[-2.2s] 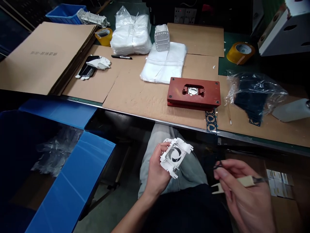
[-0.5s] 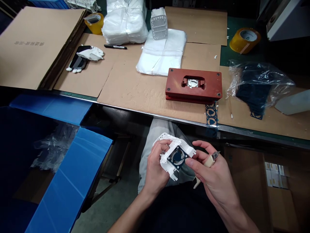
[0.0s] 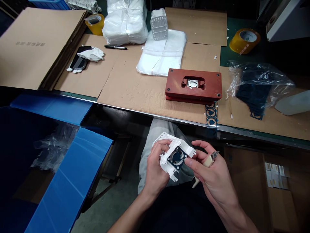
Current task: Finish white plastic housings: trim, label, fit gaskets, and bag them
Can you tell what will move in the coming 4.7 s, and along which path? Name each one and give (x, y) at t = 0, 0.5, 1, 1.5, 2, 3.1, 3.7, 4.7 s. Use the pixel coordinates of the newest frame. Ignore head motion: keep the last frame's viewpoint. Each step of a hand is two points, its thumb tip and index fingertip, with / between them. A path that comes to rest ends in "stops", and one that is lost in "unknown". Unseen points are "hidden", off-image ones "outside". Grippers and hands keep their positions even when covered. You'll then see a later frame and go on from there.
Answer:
white plastic housing: (176, 156) (176, 155) (177, 154) (177, 155) (177, 155) (179, 154) (186, 138) (193, 54)
dark square gasket: (177, 157) (178, 156) (184, 152) (184, 153) (184, 153) (185, 151) (162, 126) hidden
cream-handled trimming knife: (206, 166) (207, 165) (208, 182) (204, 183) (206, 180) (202, 173) (200, 170) hidden
left hand: (178, 157)/(172, 157) (179, 157)/(173, 156) (177, 154)/(176, 154) (178, 156)/(177, 156) (178, 157)/(178, 157) (177, 156)/(177, 156) (182, 144)/(174, 138) (149, 142)/(150, 135)
right hand: (186, 157)/(192, 144) (187, 155)/(192, 143) (192, 166)/(185, 163) (191, 167)/(183, 166) (192, 166)/(184, 168) (192, 164)/(186, 166) (213, 143)/(204, 129) (190, 67)/(194, 37)

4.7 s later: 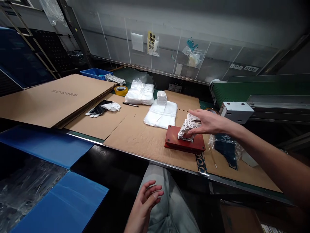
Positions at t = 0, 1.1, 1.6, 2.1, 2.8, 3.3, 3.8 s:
white plastic housing: (189, 126) (154, 183) (154, 188) (155, 194) (165, 224) (173, 225) (178, 218)
dark square gasket: hidden hidden hidden hidden (154, 189) (186, 201) hidden
cream-handled trimming knife: hidden (162, 116) (161, 113) (172, 117) (218, 224) (225, 208) (230, 223)
clear plastic bag: hidden (159, 116) (159, 116) (163, 125) (201, 207) (209, 200) (208, 192)
left hand: (157, 189)/(154, 182) (144, 173)/(144, 174) unknown
right hand: (188, 132)/(188, 117) (158, 121)/(160, 120) (160, 119)/(161, 117) (169, 128)/(170, 128) (207, 198)/(205, 201) (207, 197)/(202, 194) (213, 220)/(204, 209)

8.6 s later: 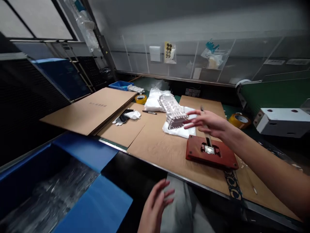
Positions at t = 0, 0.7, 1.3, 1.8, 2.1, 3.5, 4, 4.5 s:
cream-handled trimming knife: (207, 135) outside outside outside outside outside outside (220, 229)
white plastic housing: (173, 111) outside outside outside outside hidden hidden outside
right hand: (191, 123)/(186, 116) (217, 226)/(212, 224) (222, 229)/(219, 224) outside outside outside outside outside/(222, 226)

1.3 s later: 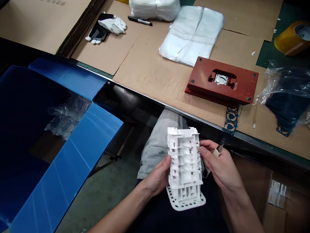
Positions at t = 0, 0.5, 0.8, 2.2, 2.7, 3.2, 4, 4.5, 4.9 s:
cream-handled trimming knife: (215, 155) (217, 155) (216, 156) (189, 164) (190, 161) (195, 149) (209, 151) (190, 153) (192, 151)
white plastic housing: (185, 168) (191, 171) (189, 172) hidden hidden (148, 147) (170, 149) (176, 155) (176, 155)
left hand: (172, 156)/(189, 153) (192, 200)/(195, 154) (190, 199)/(193, 155) unknown
right hand: (198, 148)/(196, 145) (197, 153)/(193, 152) (197, 154)/(192, 152) (199, 169)/(192, 160) (202, 167)/(195, 162) (204, 160)/(198, 147) (201, 161)/(186, 158) (183, 209)/(171, 184) (183, 207)/(173, 183)

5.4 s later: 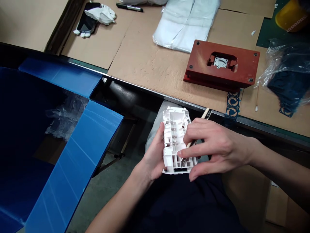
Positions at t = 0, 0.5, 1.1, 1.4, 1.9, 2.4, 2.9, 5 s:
cream-handled trimming knife: (197, 133) (209, 122) (204, 144) (199, 143) (198, 141) (196, 145) (185, 153) (205, 138)
white plastic housing: (178, 140) (161, 133) (143, 123) (137, 123) (137, 123) (136, 123) (130, 122) (185, 176)
left hand: (165, 123)/(188, 126) (153, 128)/(167, 118) (160, 125)/(143, 107) (157, 126)/(138, 107) (159, 127)/(131, 108) (159, 127)/(134, 109) (157, 124)/(130, 108) (170, 137)/(198, 149)
right hand: (191, 178)/(181, 159) (206, 125)/(204, 116) (191, 149)/(193, 130) (186, 149)/(191, 131) (187, 149)/(193, 129) (182, 156)/(189, 135) (177, 164)/(180, 147) (197, 141)/(196, 141)

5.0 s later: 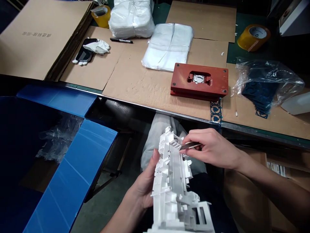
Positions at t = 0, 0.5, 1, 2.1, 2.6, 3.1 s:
cream-handled trimming knife: (191, 146) (211, 128) (210, 121) (235, 94) outside hidden
white plastic housing: (174, 184) hidden hidden (183, 151) (188, 153) (194, 155)
cotton swab: (236, 107) (236, 107) (236, 107) (241, 89) outside hidden
right hand: (185, 150)/(185, 149) (197, 130)/(198, 135) (196, 121)/(201, 129) (236, 99)/(234, 96) outside unknown

